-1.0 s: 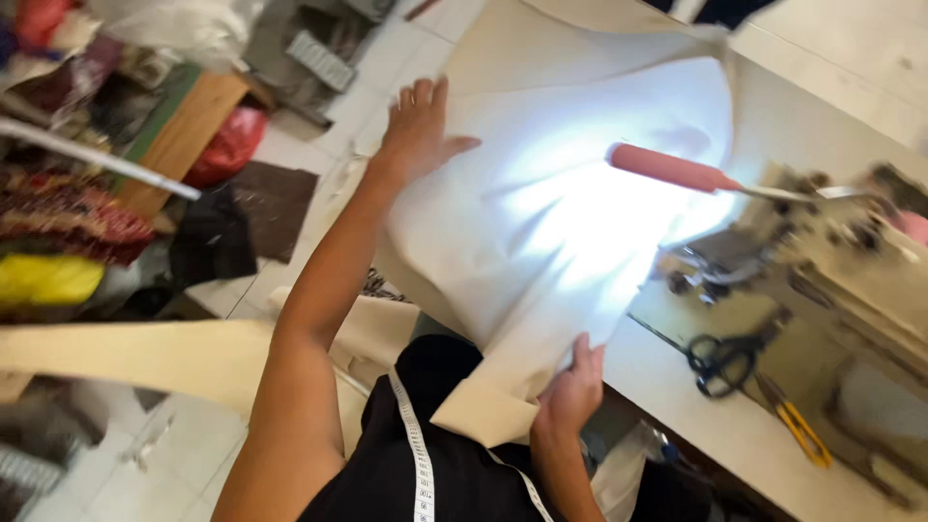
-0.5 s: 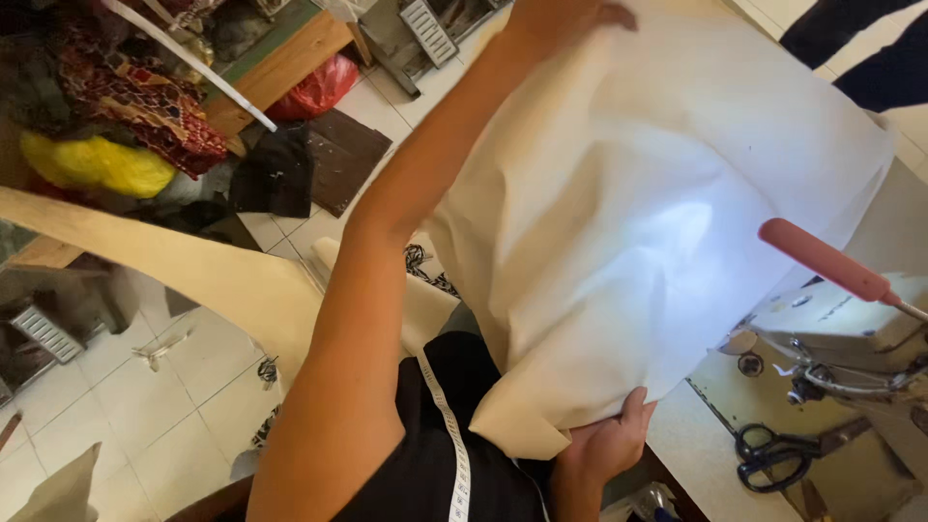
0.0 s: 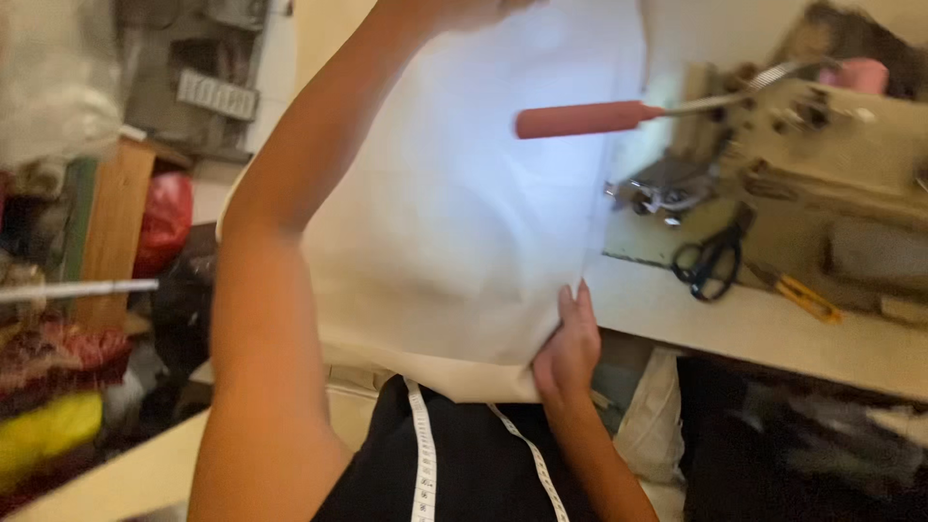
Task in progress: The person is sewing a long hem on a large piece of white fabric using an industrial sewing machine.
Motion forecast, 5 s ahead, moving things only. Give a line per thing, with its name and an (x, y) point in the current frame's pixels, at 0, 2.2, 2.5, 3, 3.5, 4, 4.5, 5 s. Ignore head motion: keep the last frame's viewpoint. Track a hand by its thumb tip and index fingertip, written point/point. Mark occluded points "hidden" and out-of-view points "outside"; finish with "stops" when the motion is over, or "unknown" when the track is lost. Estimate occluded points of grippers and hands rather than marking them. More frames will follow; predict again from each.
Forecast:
large white fabric piece: (457, 196) (489, 212) (487, 217) stops
right hand: (568, 287)/(577, 269) (553, 349)/(558, 350) (576, 326)/(567, 330) (578, 327)/(576, 353) (584, 331)/(568, 348) (586, 331)/(576, 358) (607, 266)/(593, 259) (610, 264)/(594, 255)

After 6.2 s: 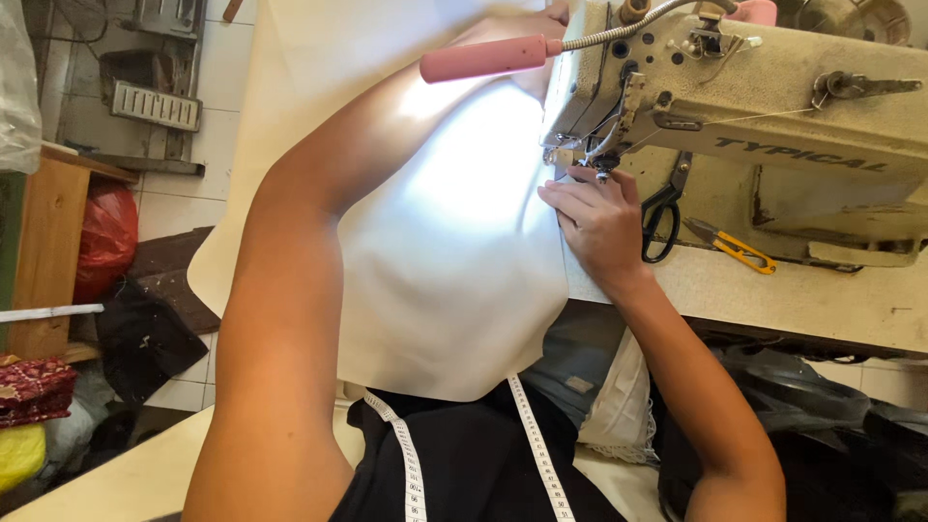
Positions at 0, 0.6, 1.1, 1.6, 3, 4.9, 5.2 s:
large white fabric piece: (420, 188) (430, 206) (404, 179) (388, 139) stops
left hand: (561, 73)/(578, 44) (558, 89)/(594, 40) (417, 86)/(401, 19) (510, 214)/(538, 172) (507, 229)/(537, 183) stops
right hand: (558, 195)/(540, 194) (561, 193)/(547, 189) (559, 189)/(542, 187) (558, 203)/(549, 192) (561, 147)/(579, 150) unknown

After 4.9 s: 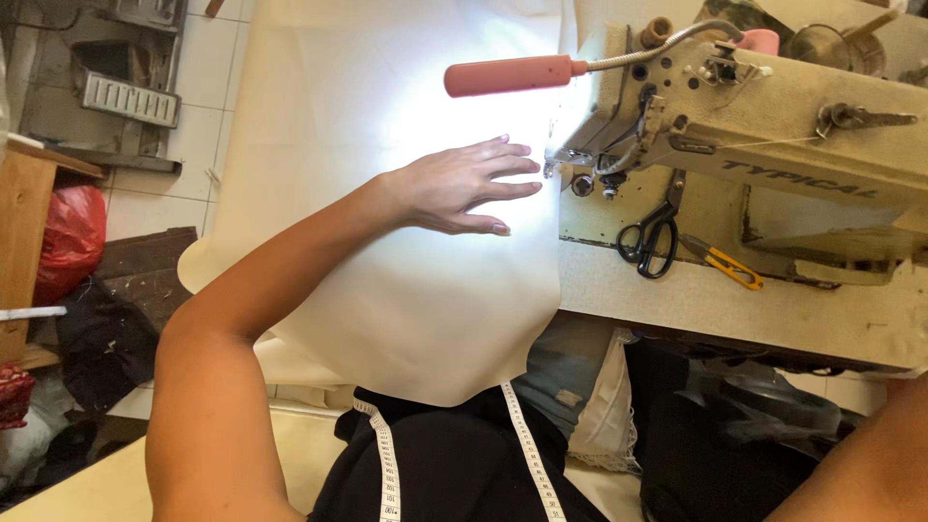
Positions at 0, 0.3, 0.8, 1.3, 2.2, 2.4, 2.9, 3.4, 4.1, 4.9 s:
large white fabric piece: (389, 145) (387, 145) (388, 146) (389, 164) (384, 200) (382, 203) (383, 204) (380, 228) (349, 277) (355, 278)
left hand: (511, 234)/(538, 190) (509, 233)/(537, 190) (510, 232)/(538, 189) (508, 240)/(526, 206) (465, 422)/(481, 414) (465, 406)/(467, 392) (471, 382)/(472, 368) (464, 426)/(444, 423) (445, 415)/(414, 407) (448, 418)/(423, 421)

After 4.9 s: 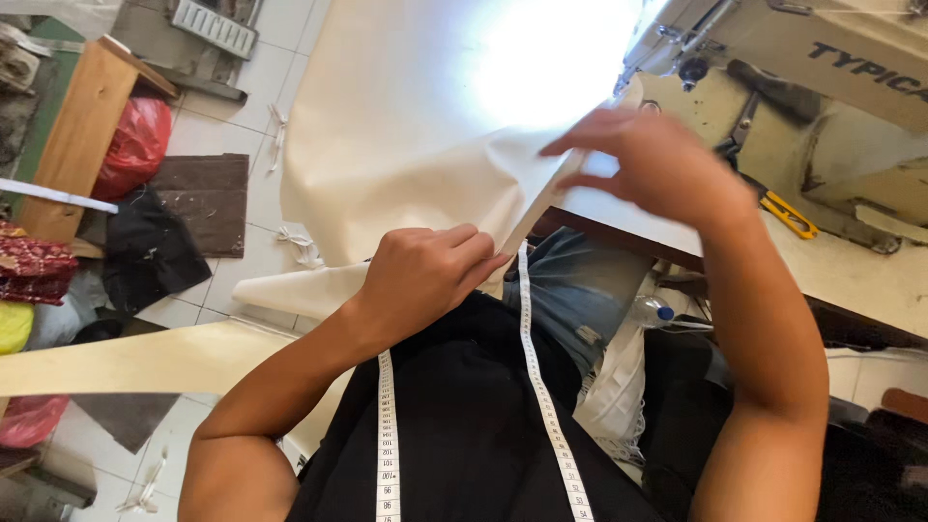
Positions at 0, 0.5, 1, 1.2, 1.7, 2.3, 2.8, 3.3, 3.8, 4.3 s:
large white fabric piece: (442, 101) (463, 102) (473, 97) (470, 93) (471, 101) (468, 91) (474, 95) (476, 78) (481, 47) (476, 13)
left hand: (500, 259)/(475, 261) (509, 277)/(487, 281) (484, 112)/(476, 60) (464, 105)/(449, 44) (479, 85)/(489, 24) (558, 210)/(597, 171) (552, 203)/(593, 169) (553, 194)/(598, 157) (573, 145)/(613, 113) (584, 107)/(623, 81)
right hand: (557, 185)/(547, 160) (574, 181)/(569, 178) (593, 214)/(586, 213) (594, 219)/(588, 215) (590, 218)/(586, 214) (600, 217)/(592, 217) (599, 214)/(597, 214) (604, 199)/(603, 204) (610, 162)/(612, 156) (624, 131)/(623, 118)

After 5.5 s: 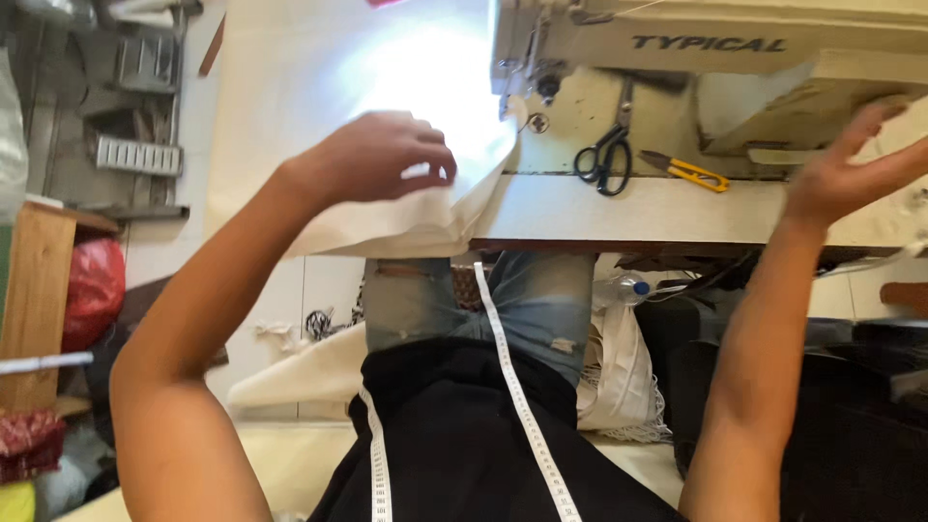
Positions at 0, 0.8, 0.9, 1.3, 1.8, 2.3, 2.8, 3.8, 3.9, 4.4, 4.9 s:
large white fabric piece: (355, 87) (350, 140) (347, 136) (349, 135) (361, 143) (365, 158) stops
left hand: (448, 180)/(447, 180) (447, 255)/(441, 223) (453, 248)/(454, 224) (435, 201)/(461, 206) (468, 238)/(469, 213) (476, 210)/(470, 218) (474, 216)/(472, 207) (466, 217)/(465, 224) (480, 224)/(478, 224) (492, 240)/(485, 238) (493, 245)/(487, 243)

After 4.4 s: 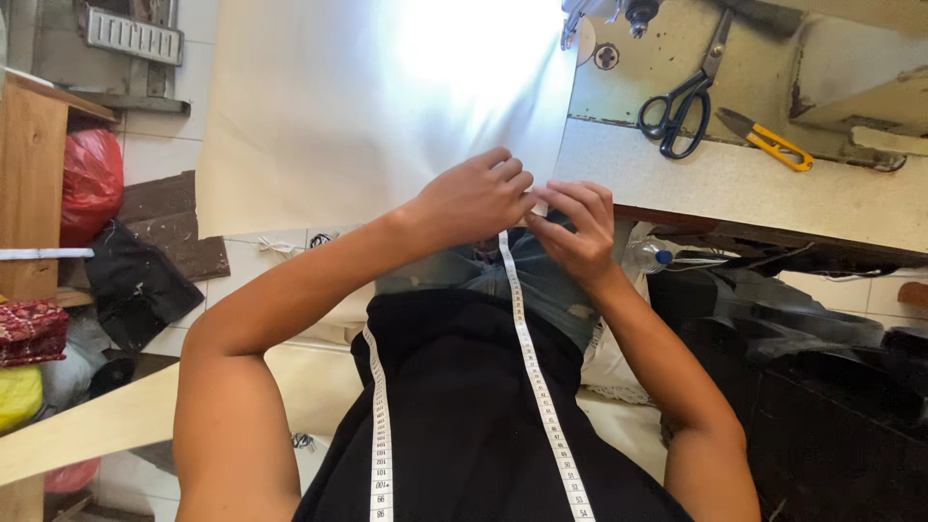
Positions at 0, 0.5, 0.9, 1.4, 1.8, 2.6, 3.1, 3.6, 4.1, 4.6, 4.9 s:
large white fabric piece: (384, 87) (386, 87) (385, 90) (385, 84) (386, 79) (387, 74) (388, 66) (383, 47) (373, 34) (364, 19) (366, 15)
left hand: (525, 200)/(517, 196) (526, 206)/(518, 202) (514, 247)/(515, 198) (520, 211)/(517, 202) (521, 209)/(521, 195) (511, 205)/(527, 180) (511, 190)/(529, 168) (517, 159)/(537, 139) (520, 111)/(542, 92) (526, 70)/(546, 56) (531, 71)/(547, 73)
right hand: (522, 214)/(525, 221) (523, 215)/(525, 222) (529, 215)/(523, 221) (536, 217)/(525, 221) (538, 212)/(527, 214) (534, 209)/(527, 214) (536, 194)/(533, 199) (546, 167)/(546, 178) (544, 130)/(551, 129) (545, 97)/(552, 83) (551, 94)/(555, 92)

